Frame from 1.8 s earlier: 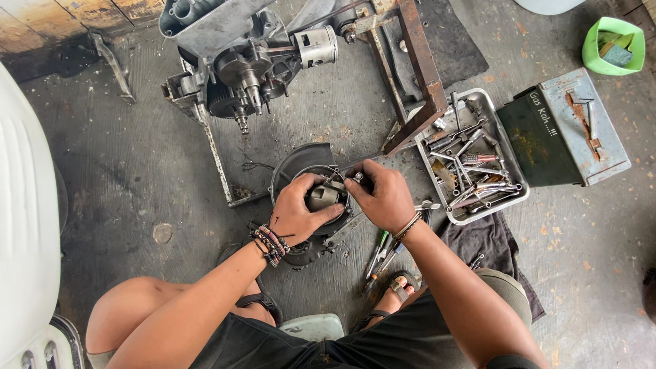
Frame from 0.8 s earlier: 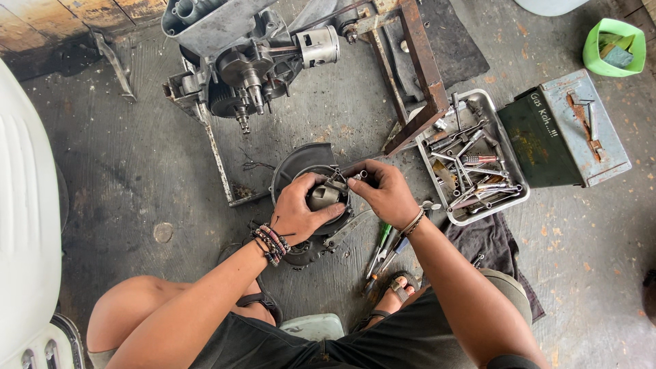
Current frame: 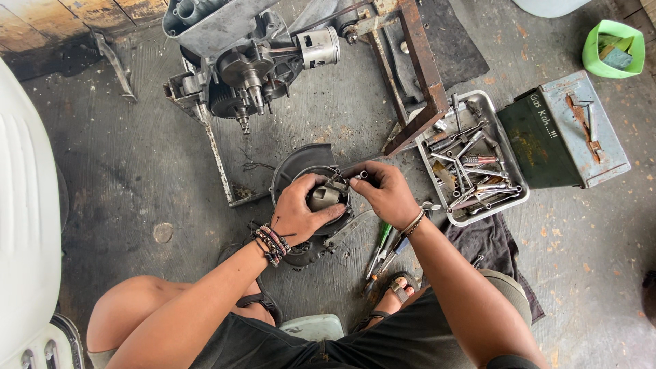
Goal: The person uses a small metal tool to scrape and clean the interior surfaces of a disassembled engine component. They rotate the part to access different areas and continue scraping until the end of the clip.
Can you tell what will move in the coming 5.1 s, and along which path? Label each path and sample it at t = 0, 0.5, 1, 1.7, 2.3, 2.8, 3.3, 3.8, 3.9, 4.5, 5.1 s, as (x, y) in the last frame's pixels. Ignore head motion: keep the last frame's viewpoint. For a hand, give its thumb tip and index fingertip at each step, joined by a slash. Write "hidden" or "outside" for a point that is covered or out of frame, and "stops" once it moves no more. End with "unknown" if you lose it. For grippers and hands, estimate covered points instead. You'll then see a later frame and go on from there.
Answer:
small metal socket wrench: (362, 175) (361, 175) (362, 176) (361, 176) (362, 174) (362, 173) (351, 189) (349, 190) (351, 186) (360, 177) (357, 182)
left hand: (348, 203)/(332, 186) (348, 206)/(331, 187) (347, 202)/(331, 187) (348, 206)/(332, 187) (348, 209)/(331, 187) (328, 183)/(331, 183) (327, 181)/(325, 193) (329, 185)/(325, 190) (328, 184)/(324, 187) (347, 205)/(333, 187) (349, 215)/(334, 193)
right hand: (352, 176)/(343, 168) (346, 177)/(347, 172) (349, 177)/(344, 170) (347, 179)/(347, 175) (352, 175)/(348, 170) (351, 175)/(346, 168) (341, 192)/(343, 181) (337, 192)/(342, 182) (338, 190)/(344, 181) (348, 176)/(349, 171) (346, 185)/(344, 181)

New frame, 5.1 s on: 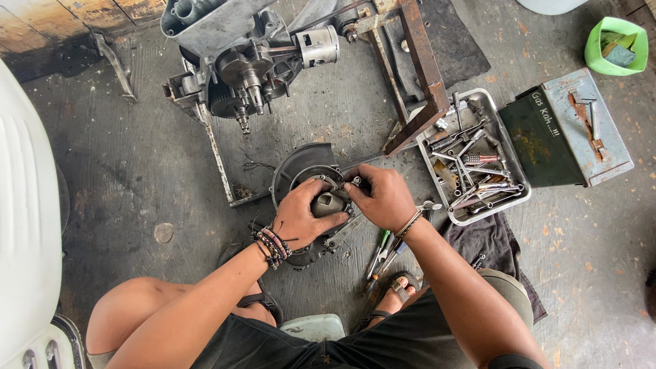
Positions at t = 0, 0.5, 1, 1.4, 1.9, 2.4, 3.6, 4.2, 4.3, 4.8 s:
round metal engine part with lever: (329, 201) (328, 201) (330, 200) (331, 199) (334, 202) (332, 203) (332, 202) (332, 203) (333, 203) (311, 187)
small metal socket wrench: (357, 181) (361, 177) (352, 191) (350, 194) (353, 192) (352, 192) (350, 192) (350, 193) (351, 193) (359, 179)
left hand: (349, 214)/(334, 193) (340, 217)/(329, 186) (325, 211)/(323, 187) (329, 206)/(328, 190) (330, 202)/(345, 181) (333, 205)/(346, 179) (327, 198)/(345, 177) (329, 198)/(346, 178) (332, 202)/(344, 178) (325, 189)/(317, 173)
right hand: (346, 185)/(344, 180) (351, 178)/(347, 173) (346, 197)/(344, 188) (345, 202)/(344, 192) (350, 200)/(350, 191) (350, 200)/(350, 192) (348, 199)/(355, 198) (349, 199)/(354, 198) (348, 199)/(351, 196) (351, 182)/(342, 172)

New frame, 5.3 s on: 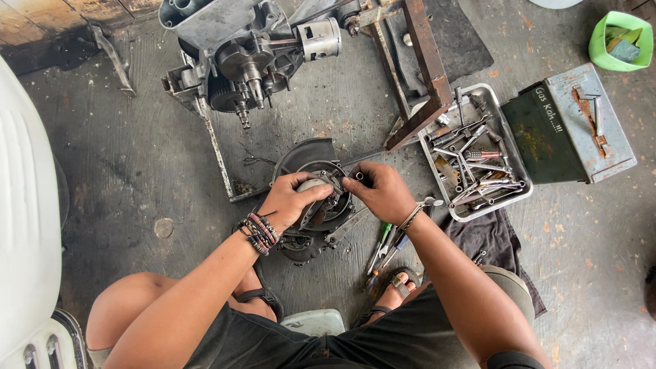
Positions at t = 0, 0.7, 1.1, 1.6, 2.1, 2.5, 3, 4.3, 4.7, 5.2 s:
round metal engine part with lever: (318, 189) (317, 190) (317, 190) (317, 191) (318, 191) (318, 191) (318, 192) (317, 199) (319, 207) (327, 182)
small metal socket wrench: (359, 176) (357, 177) (359, 176) (359, 177) (359, 176) (360, 176) (361, 176) (357, 175) (352, 184) (371, 167)
left hand: (331, 187)/(329, 182) (334, 191)/(330, 185) (333, 192)/(329, 185) (335, 191)/(332, 184) (335, 192)/(331, 185) (335, 193)/(332, 186) (336, 194)/(332, 185) (323, 170)/(328, 169) (317, 177)/(345, 183) (312, 159)/(320, 159)
right hand: (345, 179)/(349, 182) (347, 180)/(345, 181) (349, 178)/(348, 184) (348, 180)/(346, 182) (349, 177)/(345, 178) (350, 178)/(344, 176) (351, 179)/(343, 177) (343, 180)/(345, 176) (332, 202)/(326, 181) (352, 164)/(356, 173)

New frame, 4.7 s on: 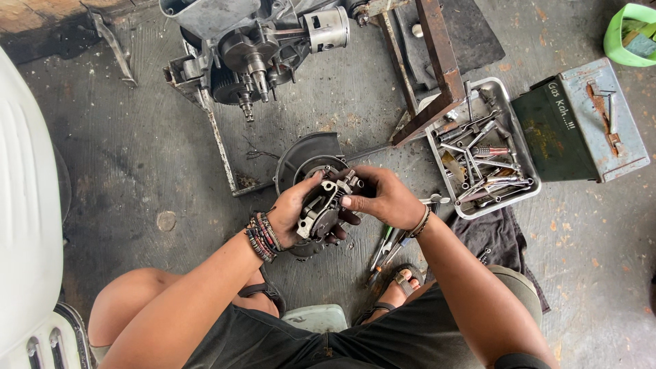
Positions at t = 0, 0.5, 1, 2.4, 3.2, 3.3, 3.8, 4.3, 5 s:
round metal engine part with lever: (325, 206) (333, 180) (338, 154) (385, 149) (390, 157) (392, 162) (374, 159) stops
small metal socket wrench: (360, 183) (379, 165) (386, 156) (430, 158) (438, 156) (439, 156) (423, 162) stops
left hand: (324, 175)/(352, 181) (319, 156)/(327, 156) (318, 124)/(330, 137) (372, 140)/(402, 116) (394, 161)/(412, 124) (396, 177)/(419, 129) (352, 147)/(368, 116) (373, 163)/(382, 119) (366, 154)/(375, 108)
right hand: (338, 202)/(333, 180) (360, 162)/(364, 171) (371, 150)/(372, 158) (418, 128)/(408, 140) (425, 125)/(411, 137) (424, 126)/(411, 138) (406, 131)/(390, 144) stops

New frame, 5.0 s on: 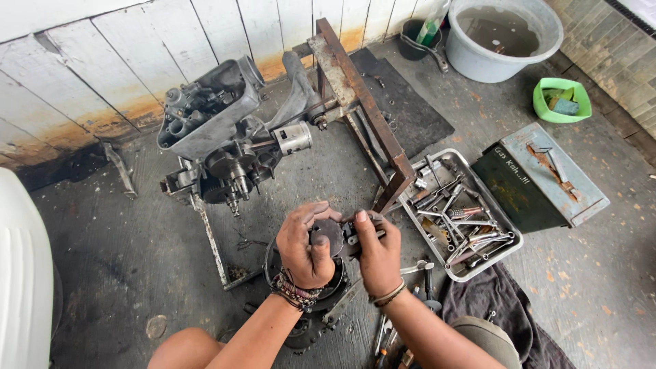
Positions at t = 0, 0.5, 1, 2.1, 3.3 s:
round metal engine part with lever: (332, 237) (332, 243) (329, 242) (331, 243) (345, 233)
small metal socket wrench: (379, 234) (380, 232) (376, 234) (376, 233) (396, 232)
left hand: (316, 238)/(320, 200) (312, 238)/(324, 214) (309, 234)/(319, 210) (326, 248)/(335, 219) (319, 236)/(324, 219)
right hand: (358, 213)/(348, 226) (362, 209)/(353, 225) (360, 210)/(352, 225) (359, 210)/(350, 216) (383, 208)/(375, 205)

